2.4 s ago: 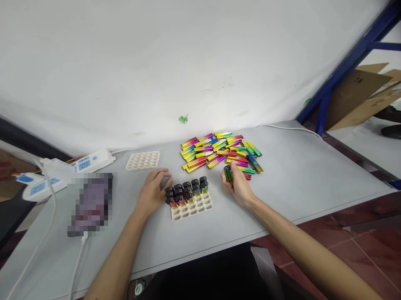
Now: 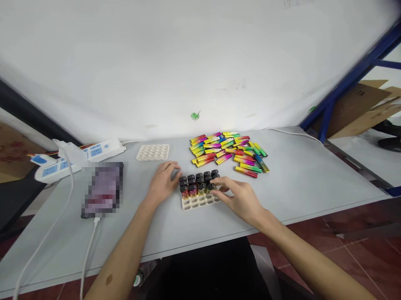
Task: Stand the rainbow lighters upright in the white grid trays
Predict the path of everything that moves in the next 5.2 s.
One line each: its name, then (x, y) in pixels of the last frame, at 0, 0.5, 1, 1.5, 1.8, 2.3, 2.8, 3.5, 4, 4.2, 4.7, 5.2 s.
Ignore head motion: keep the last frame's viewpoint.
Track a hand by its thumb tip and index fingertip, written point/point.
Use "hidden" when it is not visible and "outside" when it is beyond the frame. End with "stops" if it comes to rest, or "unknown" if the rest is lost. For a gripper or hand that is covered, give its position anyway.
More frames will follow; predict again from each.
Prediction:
blue-gold lighter: (264, 167) (264, 167) (264, 167) (263, 165) (268, 165) (240, 161) (237, 160) (237, 164) (234, 167) (232, 167) (235, 174) (236, 173)
right hand: (213, 192)/(211, 184) (211, 192)/(209, 185) (220, 186)/(219, 182) (264, 166)/(268, 167) (265, 164)/(270, 167) (239, 150)/(237, 154) (232, 161)/(231, 154) (238, 155)/(230, 164) (233, 159)/(233, 165) (231, 162)/(232, 164) (235, 161)/(234, 184) (235, 162)/(235, 182)

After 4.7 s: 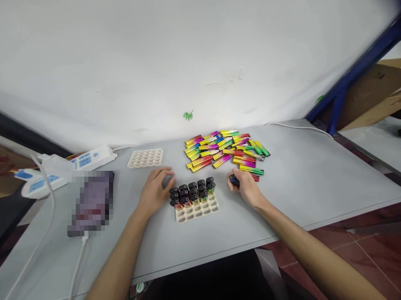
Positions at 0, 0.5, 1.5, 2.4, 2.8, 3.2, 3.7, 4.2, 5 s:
blue-gold lighter: (234, 180) (235, 179) (223, 180) (215, 194) stops
red-gold lighter: (253, 177) (253, 177) (253, 177) (253, 177) (253, 177) (253, 177) (243, 176) (253, 177) (238, 167)
right hand: (232, 166)/(233, 191) (232, 167)/(234, 189) (224, 181)/(218, 182) (215, 202)/(221, 193) (214, 202)/(220, 195) (215, 192)/(222, 194) (235, 177)/(238, 182) (255, 173)/(256, 173) (235, 155)/(239, 173)

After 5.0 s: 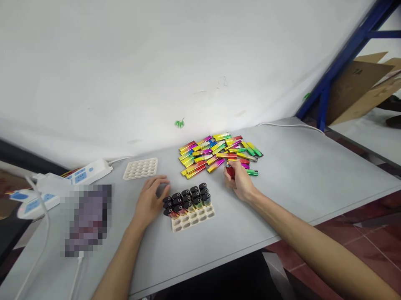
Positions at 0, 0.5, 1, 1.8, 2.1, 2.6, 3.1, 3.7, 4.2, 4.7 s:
red-gold lighter: (231, 172) (231, 171) (224, 177) (174, 224) (170, 223) stops
green-gold lighter: (252, 172) (252, 172) (252, 172) (252, 172) (252, 172) (246, 171) (254, 166) (237, 173) (239, 172) (234, 173)
right hand: (227, 159)/(233, 177) (227, 158)/(232, 177) (222, 166)/(222, 178) (176, 230)/(176, 223) (176, 226)/(175, 220) (239, 173)/(242, 172) (249, 163)/(253, 161) (233, 161)/(236, 180) (237, 157)/(241, 179) (233, 163)/(232, 183)

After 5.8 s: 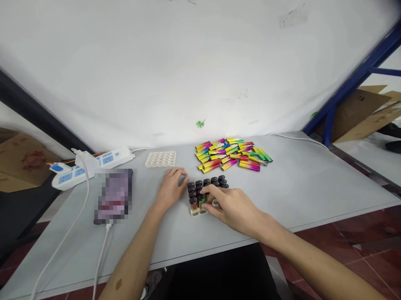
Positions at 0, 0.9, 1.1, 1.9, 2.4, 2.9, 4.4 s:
magenta-gold lighter: (249, 166) (262, 168) (252, 157) (253, 169) (252, 170) (245, 177) (210, 199)
right hand: (205, 206)/(202, 196) (258, 161)/(259, 165) (252, 155)/(251, 163) (253, 159)/(254, 174) (252, 160)/(253, 175) (243, 171)/(245, 177) (240, 173)/(240, 174)

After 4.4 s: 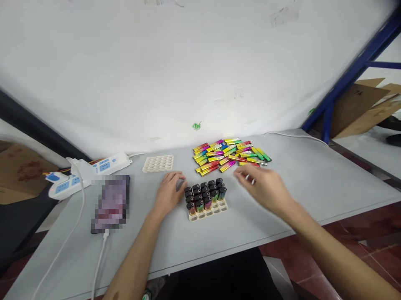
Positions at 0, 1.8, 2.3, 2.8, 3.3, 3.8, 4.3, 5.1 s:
silver-gold lighter: (257, 162) hidden (250, 170) (238, 188) (217, 201) stops
red-gold lighter: (249, 165) (249, 165) (249, 165) (249, 165) (249, 165) (244, 163) (240, 162) (240, 164)

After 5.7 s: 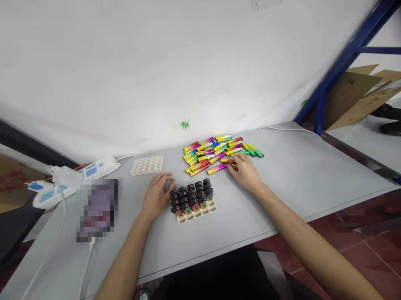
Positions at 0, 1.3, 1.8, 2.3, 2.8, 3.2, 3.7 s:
red-gold lighter: (232, 163) hidden hidden (240, 166) stops
blue-gold lighter: (190, 154) (182, 158) (231, 161) (239, 177) (240, 178) (247, 178) (247, 178)
right hand: (229, 165)/(227, 162) (184, 159)/(181, 159) (236, 160)/(236, 162) (235, 179)/(232, 174) (237, 171)/(237, 177) (246, 166)/(248, 186) (247, 165)/(248, 186)

